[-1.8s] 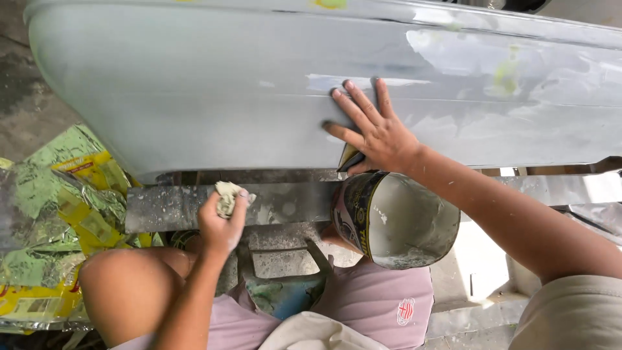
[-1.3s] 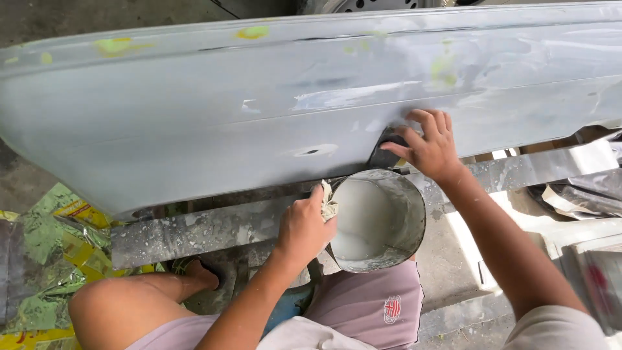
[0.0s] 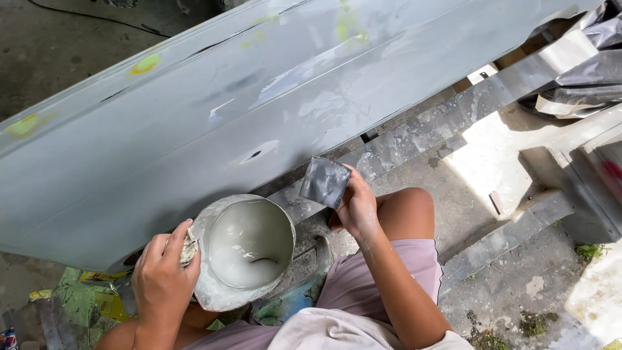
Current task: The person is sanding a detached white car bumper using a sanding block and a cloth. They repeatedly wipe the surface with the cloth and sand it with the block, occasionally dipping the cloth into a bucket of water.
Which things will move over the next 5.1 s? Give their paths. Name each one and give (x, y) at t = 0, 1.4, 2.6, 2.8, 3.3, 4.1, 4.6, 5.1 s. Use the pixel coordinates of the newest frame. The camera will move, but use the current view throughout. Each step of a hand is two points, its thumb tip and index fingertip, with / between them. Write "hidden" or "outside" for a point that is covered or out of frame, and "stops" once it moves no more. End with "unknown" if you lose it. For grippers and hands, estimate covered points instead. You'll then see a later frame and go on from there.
crumpled off-white cloth: (189, 249) (246, 242) hidden hidden (260, 231) (309, 136) (306, 121) (309, 122)
folded sandpaper pad, olive and dark grey: (325, 182) (258, 249) (330, 160) (339, 152) (338, 163) (329, 154) (293, 169) (309, 165)
left hand: (189, 250)/(188, 224) (231, 231)/(229, 239) (261, 211)/(262, 208) (251, 217)/(253, 214) (245, 234)/(250, 226) (312, 116)/(303, 124) (305, 104)/(298, 110) (308, 106)/(301, 111)
right hand: (343, 185)/(337, 165) (267, 243)/(273, 243) (335, 148)/(327, 152) (346, 133)/(332, 139) (358, 152)/(334, 162) (354, 134)/(341, 138) (316, 150)/(293, 145) (333, 151)/(298, 148)

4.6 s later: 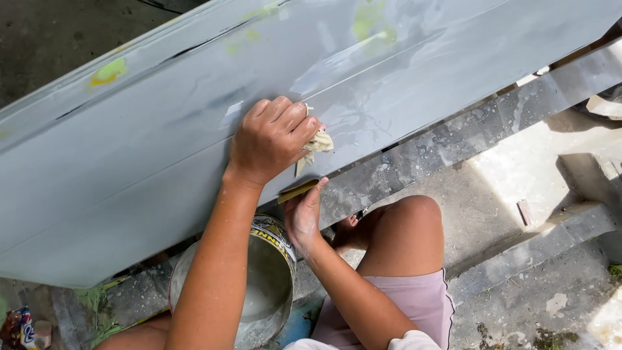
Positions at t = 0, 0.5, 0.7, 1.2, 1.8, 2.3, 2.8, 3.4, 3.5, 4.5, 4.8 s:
crumpled off-white cloth: (315, 144) (319, 144) (318, 147) (321, 147) (318, 150) (314, 152) (316, 151) (324, 146) (325, 147) (297, 147) (298, 221)
folded sandpaper pad, olive and dark grey: (298, 191) (318, 181) (356, 165) (338, 172) (362, 168) (401, 147) (398, 148) (406, 145) (364, 167) (365, 201) (331, 203)
left hand: (315, 122)/(306, 130) (318, 124)/(309, 132) (316, 133)/(311, 131) (320, 133)/(311, 133) (318, 141)/(311, 132) (313, 147)/(307, 131) (315, 145)/(307, 131) (321, 139)/(314, 128) (321, 137)/(315, 128) (289, 145)/(294, 141) (284, 230)/(315, 193)
right hand: (326, 172)/(301, 159) (346, 171)/(307, 160) (383, 153)/(341, 130) (367, 161)/(320, 136) (391, 151)/(339, 132) (427, 144)/(374, 123) (423, 141)/(367, 120) (426, 138)/(372, 118) (394, 152)/(339, 135) (397, 189)/(374, 178) (351, 209)/(334, 182)

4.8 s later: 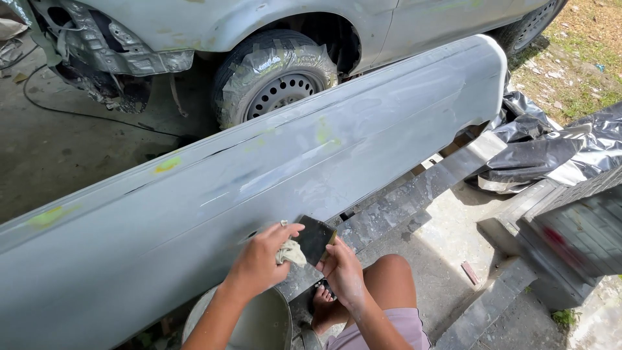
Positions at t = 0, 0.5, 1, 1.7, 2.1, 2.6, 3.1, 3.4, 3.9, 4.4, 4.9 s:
crumpled off-white cloth: (291, 253) (261, 267) (228, 244) (183, 198) (195, 209) (235, 170) (316, 145) (249, 210) (247, 263) (246, 308) (320, 140)
folded sandpaper pad, olive and dark grey: (313, 238) (284, 241) (315, 218) (318, 199) (299, 194) (286, 207) (380, 166) (359, 159) (360, 166) (343, 178) (327, 198)
left hand: (280, 262)/(302, 229) (247, 275)/(268, 250) (248, 250)/(243, 214) (188, 209)/(170, 194) (201, 211)/(195, 184) (247, 171)/(241, 148) (324, 155)/(329, 132) (246, 220)/(260, 214) (249, 316)/(254, 308) (244, 315)/(243, 305) (321, 160)/(321, 142)
right hand: (327, 245)/(312, 229) (299, 243)/(286, 250) (323, 203)/(321, 200) (322, 201)/(317, 190) (269, 224)/(288, 185) (260, 257)/(261, 217) (368, 177)/(376, 157) (347, 174)/(353, 153) (268, 257)/(265, 221) (319, 181)/(338, 159) (303, 213)/(313, 183)

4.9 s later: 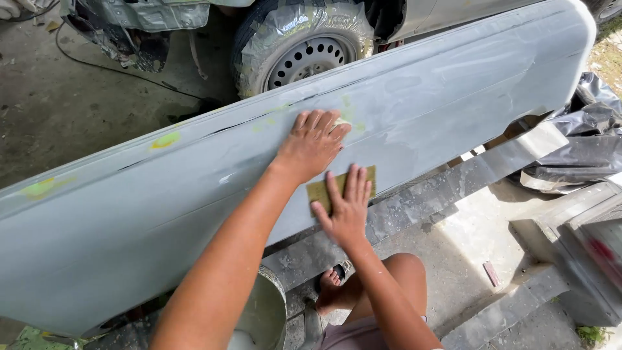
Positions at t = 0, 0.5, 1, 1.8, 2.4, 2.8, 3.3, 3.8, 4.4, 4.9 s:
crumpled off-white cloth: (340, 124) (303, 111) (265, 127) (334, 124) stops
folded sandpaper pad, olive and dark grey: (341, 191) (397, 155) (335, 190) (420, 144) (391, 149) (404, 153) (464, 131) (413, 158) (453, 123) (427, 129)
left hand: (339, 147)/(342, 127) (308, 123)/(314, 105) (275, 137)/(282, 113) (345, 136)/(353, 109) stops
right hand: (313, 204)/(328, 172) (372, 150)/(406, 136) (303, 192)/(335, 166) (398, 135)/(428, 119) (363, 150)/(394, 126) (380, 156)/(408, 129) (458, 128)/(480, 128) (388, 155)/(420, 138) (434, 114)/(462, 104) (400, 129)/(427, 104)

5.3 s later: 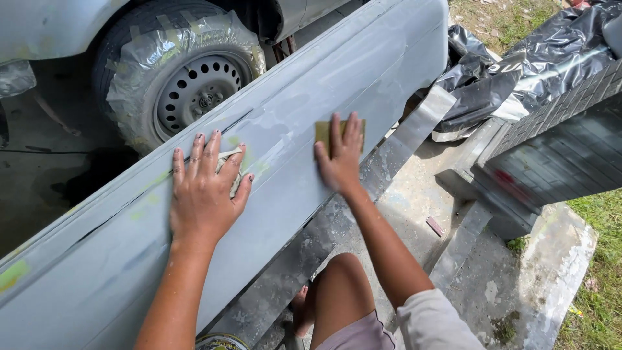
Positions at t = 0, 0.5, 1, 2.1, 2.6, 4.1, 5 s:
crumpled off-white cloth: (228, 170) (206, 202) (70, 280) (84, 276) (84, 280) outside outside
folded sandpaper pad, olive and dark grey: (339, 137) (343, 146) (289, 193) (274, 223) (231, 234) (115, 201) (133, 201)
left hand: (248, 175)/(241, 148) (225, 209)/(221, 181) (95, 275)/(82, 252) (105, 271)/(91, 248) (105, 273)/(87, 250) (19, 298)/outside outside
right hand: (318, 140)/(336, 110) (326, 146)/(349, 125) (262, 202)/(281, 169) (245, 232)/(270, 197) (201, 266)/(209, 221) (81, 243)/(71, 204) (107, 223)/(88, 195)

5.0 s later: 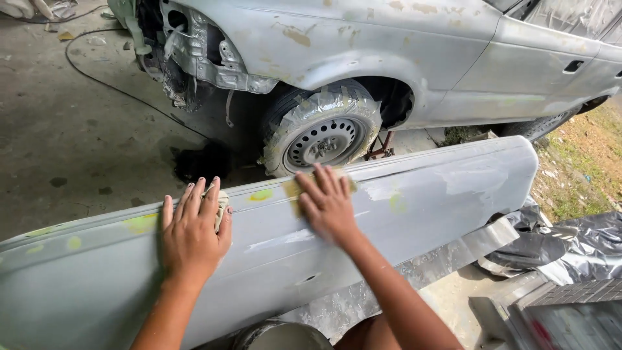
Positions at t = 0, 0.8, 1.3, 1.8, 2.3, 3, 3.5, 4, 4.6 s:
crumpled off-white cloth: (219, 206) (212, 209) (221, 202) (237, 204) (233, 205) (226, 199) (126, 226) (162, 214) (199, 202)
folded sandpaper pad, olive and dark grey: (320, 191) (333, 181) (398, 168) (400, 173) (409, 173) (304, 181) (331, 179) (313, 185) (270, 193)
left hand: (226, 210)/(216, 181) (218, 214)/(209, 184) (230, 206)/(225, 179) (244, 209)/(242, 184) (242, 208)/(239, 182) (231, 204)/(221, 178) (145, 235)/(135, 204) (156, 229)/(148, 199) (200, 213)/(195, 186)
right hand: (300, 196)/(295, 174) (316, 181)/(312, 163) (382, 161)/(381, 148) (382, 164)/(383, 153) (393, 165)/(392, 152) (283, 184)/(279, 168) (307, 173)/(305, 161) (290, 180)/(291, 166) (267, 202)/(258, 179)

